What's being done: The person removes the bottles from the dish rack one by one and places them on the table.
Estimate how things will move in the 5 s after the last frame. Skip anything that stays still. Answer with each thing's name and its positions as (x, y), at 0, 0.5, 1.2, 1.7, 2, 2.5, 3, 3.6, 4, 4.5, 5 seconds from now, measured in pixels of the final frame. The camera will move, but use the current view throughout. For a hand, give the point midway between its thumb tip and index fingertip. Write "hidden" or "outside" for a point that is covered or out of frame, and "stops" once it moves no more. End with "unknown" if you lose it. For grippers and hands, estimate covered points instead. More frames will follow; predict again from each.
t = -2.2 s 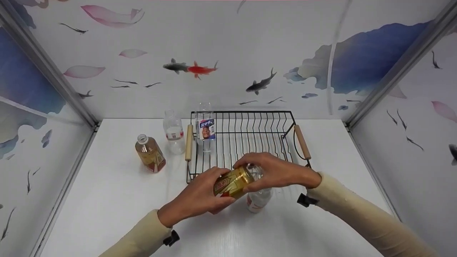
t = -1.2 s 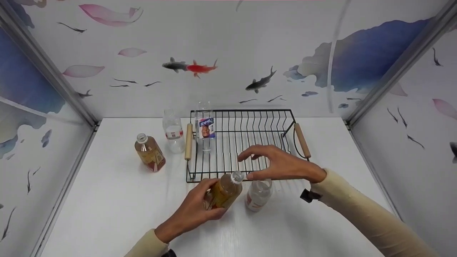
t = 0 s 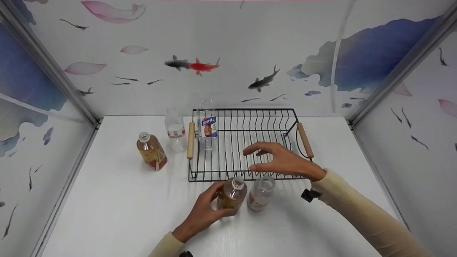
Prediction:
left hand: (238, 195) (236, 195) (237, 196) (234, 197) (226, 195) (216, 192) (206, 186) (201, 167) (200, 163) stops
right hand: (250, 162) (251, 162) (252, 161) (253, 161) (255, 159) (256, 154) (256, 152) (258, 152) (260, 153) (261, 153) (261, 146)

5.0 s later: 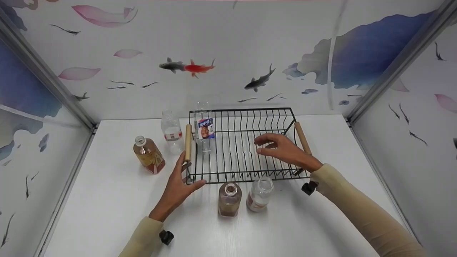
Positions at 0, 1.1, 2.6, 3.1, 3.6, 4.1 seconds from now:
right hand: (259, 147) (246, 139) (223, 132) (216, 131) stops

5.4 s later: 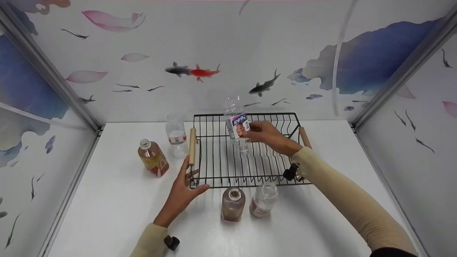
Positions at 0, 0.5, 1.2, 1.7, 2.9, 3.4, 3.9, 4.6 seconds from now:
clear bottle with blue and white label: (238, 125) (246, 129) (250, 141) (250, 149) (242, 159) stops
left hand: (203, 170) (203, 170) (203, 170) (203, 169) (202, 170) (202, 169) (205, 162) (224, 161)
right hand: (246, 131) (254, 135) (259, 146) (261, 154) (256, 161) stops

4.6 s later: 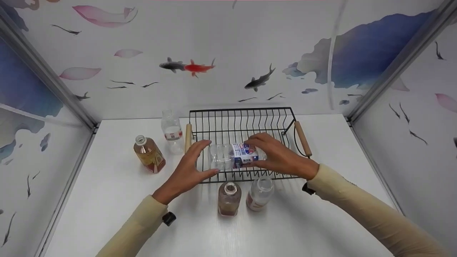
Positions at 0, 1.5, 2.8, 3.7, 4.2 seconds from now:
clear bottle with blue and white label: (237, 155) (236, 157) (212, 154) (180, 162) (164, 174)
left hand: (220, 156) (233, 159) (211, 162) (179, 171) (167, 180)
right hand: (249, 156) (247, 157) (256, 143) (260, 145) (261, 144)

